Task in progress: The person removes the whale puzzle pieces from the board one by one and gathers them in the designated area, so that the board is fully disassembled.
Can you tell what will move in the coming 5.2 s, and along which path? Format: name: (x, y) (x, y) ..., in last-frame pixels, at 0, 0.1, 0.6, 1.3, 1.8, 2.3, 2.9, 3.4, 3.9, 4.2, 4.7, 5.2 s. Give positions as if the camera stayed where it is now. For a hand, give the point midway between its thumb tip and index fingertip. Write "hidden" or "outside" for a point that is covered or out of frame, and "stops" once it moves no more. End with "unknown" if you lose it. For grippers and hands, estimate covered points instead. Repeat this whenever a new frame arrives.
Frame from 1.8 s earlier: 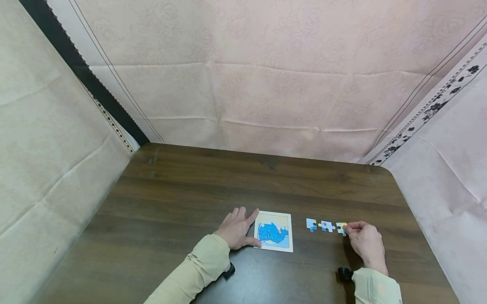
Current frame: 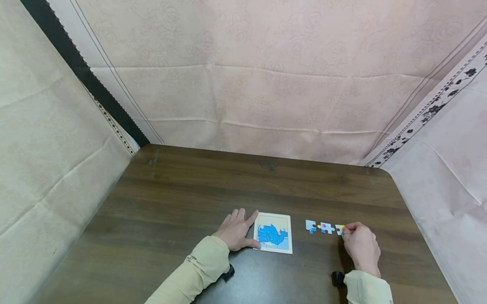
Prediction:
right hand: (345, 231) (346, 231) (318, 219) (263, 228) (261, 230) (261, 231) (262, 232) (262, 231) (262, 231) (262, 231) (263, 231) (268, 232)

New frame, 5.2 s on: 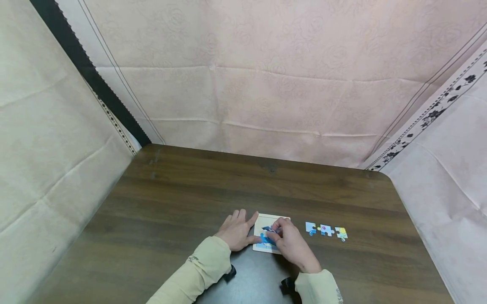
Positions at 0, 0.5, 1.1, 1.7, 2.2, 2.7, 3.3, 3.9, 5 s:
blue whale-head puzzle edge piece: (269, 230) (280, 228) (315, 238) (312, 242) stops
right hand: (269, 232) (283, 228) (315, 238) (314, 244) (314, 244) (314, 244) (313, 237) (286, 230) (272, 231)

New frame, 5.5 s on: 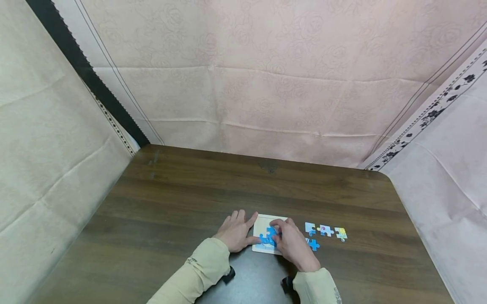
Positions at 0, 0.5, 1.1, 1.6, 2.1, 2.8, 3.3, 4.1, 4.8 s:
blue whale-body puzzle piece: (272, 232) (271, 232) (272, 231) (274, 231) (275, 233) (286, 234) (313, 239) (325, 236) (326, 240)
right hand: (270, 232) (268, 232) (268, 232) (270, 231) (275, 233) (290, 231) (309, 229) (324, 230) (327, 239)

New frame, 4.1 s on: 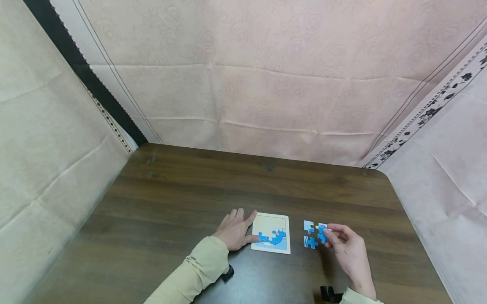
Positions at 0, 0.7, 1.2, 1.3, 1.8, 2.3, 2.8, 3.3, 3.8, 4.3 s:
blue whale-body puzzle piece: (323, 234) (325, 238) (325, 241) (325, 241) (326, 244) (326, 244) (326, 244) (325, 245) (324, 245) hidden
right hand: (323, 228) (326, 237) (327, 239) (327, 239) (327, 242) (326, 242) (327, 242) (326, 244) (325, 245) (310, 232)

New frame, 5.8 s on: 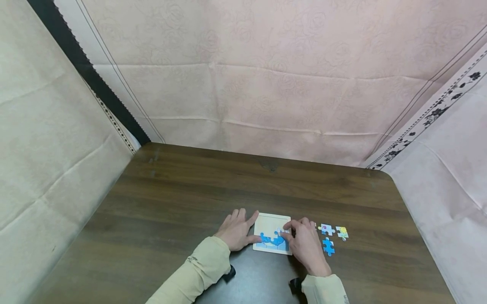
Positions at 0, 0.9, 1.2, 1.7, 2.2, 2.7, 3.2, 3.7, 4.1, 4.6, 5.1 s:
pale whale-tail puzzle edge piece: (282, 234) (282, 233) (282, 233) (282, 232) (282, 232) (282, 232) (282, 233) (283, 233) (285, 233) (292, 235) (317, 236)
right hand: (281, 232) (282, 233) (282, 233) (281, 233) (282, 234) (283, 233) (282, 233) (284, 234) (285, 236) (291, 236) (314, 234)

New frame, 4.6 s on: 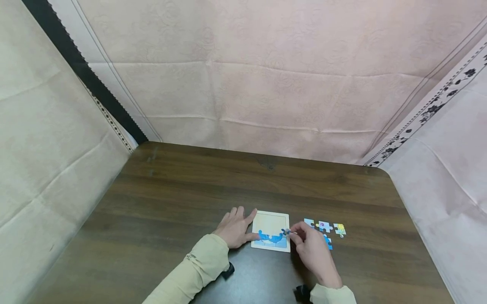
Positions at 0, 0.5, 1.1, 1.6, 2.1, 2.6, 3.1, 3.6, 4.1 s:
pale whale-tail puzzle edge piece: (290, 232) (314, 233) (338, 231) (341, 237) (343, 241) stops
right hand: (289, 234) (311, 232) (337, 234) (342, 237) (346, 243) stops

